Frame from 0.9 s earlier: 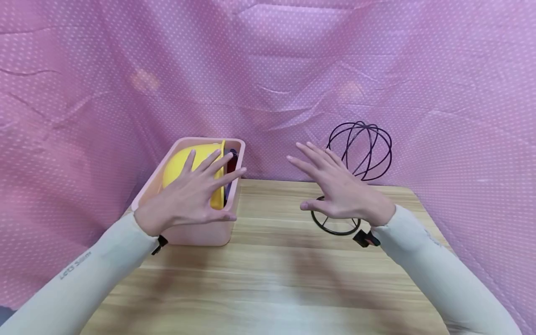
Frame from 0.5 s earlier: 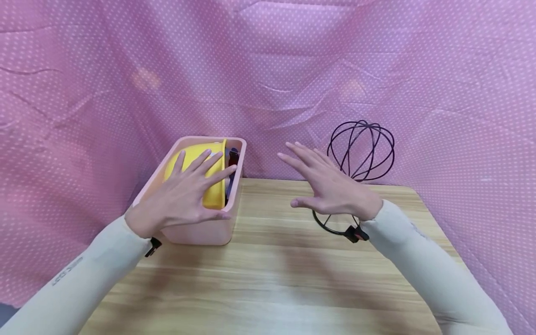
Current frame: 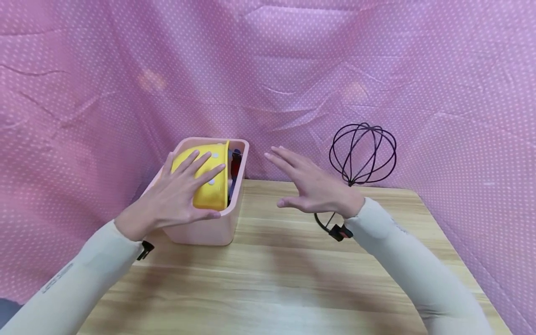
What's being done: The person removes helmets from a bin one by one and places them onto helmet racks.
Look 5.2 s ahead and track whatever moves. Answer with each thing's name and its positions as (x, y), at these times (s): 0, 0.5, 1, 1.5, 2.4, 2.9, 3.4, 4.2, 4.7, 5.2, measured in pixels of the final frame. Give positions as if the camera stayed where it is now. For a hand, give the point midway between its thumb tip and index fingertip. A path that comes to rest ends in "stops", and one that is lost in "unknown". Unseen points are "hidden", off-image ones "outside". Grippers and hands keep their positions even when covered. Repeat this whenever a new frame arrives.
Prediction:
left hand: (219, 188) (206, 185) (197, 185) (187, 185) (172, 188) (163, 194) stops
right hand: (268, 179) (253, 180) (242, 178) (236, 175) (223, 182) (217, 186) (212, 189) (206, 188) (207, 183) (211, 175)

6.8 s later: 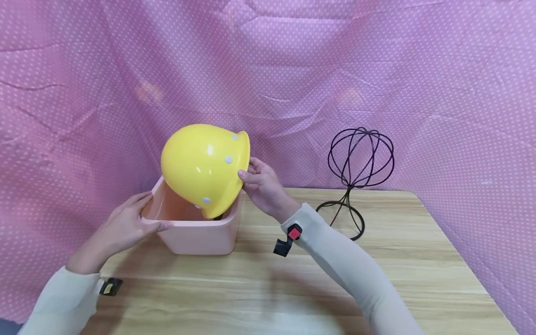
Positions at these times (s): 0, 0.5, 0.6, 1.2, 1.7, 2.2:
yellow hard hat: (205, 168) (211, 158) (214, 153) (242, 126) (275, 109) (308, 101)
right hand: (234, 166) (244, 160) (248, 157) (275, 135) (307, 121) (340, 117)

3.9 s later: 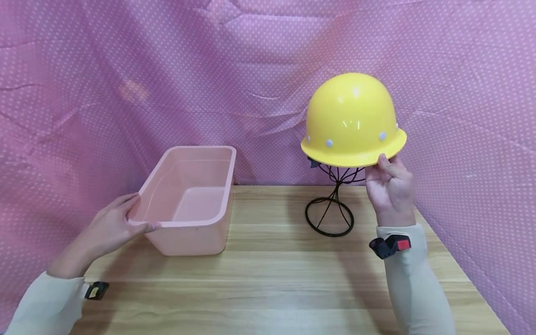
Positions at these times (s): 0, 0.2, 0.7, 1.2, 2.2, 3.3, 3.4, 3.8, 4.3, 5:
yellow hard hat: (352, 122) (352, 125) (349, 138) (348, 144) (347, 150) stops
left hand: (145, 208) (145, 208) (145, 209) (145, 208) (146, 208) (145, 208) (145, 208) (146, 208) (146, 207) (156, 205)
right hand: (378, 144) (376, 148) (371, 160) (368, 170) (368, 181) (369, 180) (368, 180) (369, 181) (386, 184) (405, 171)

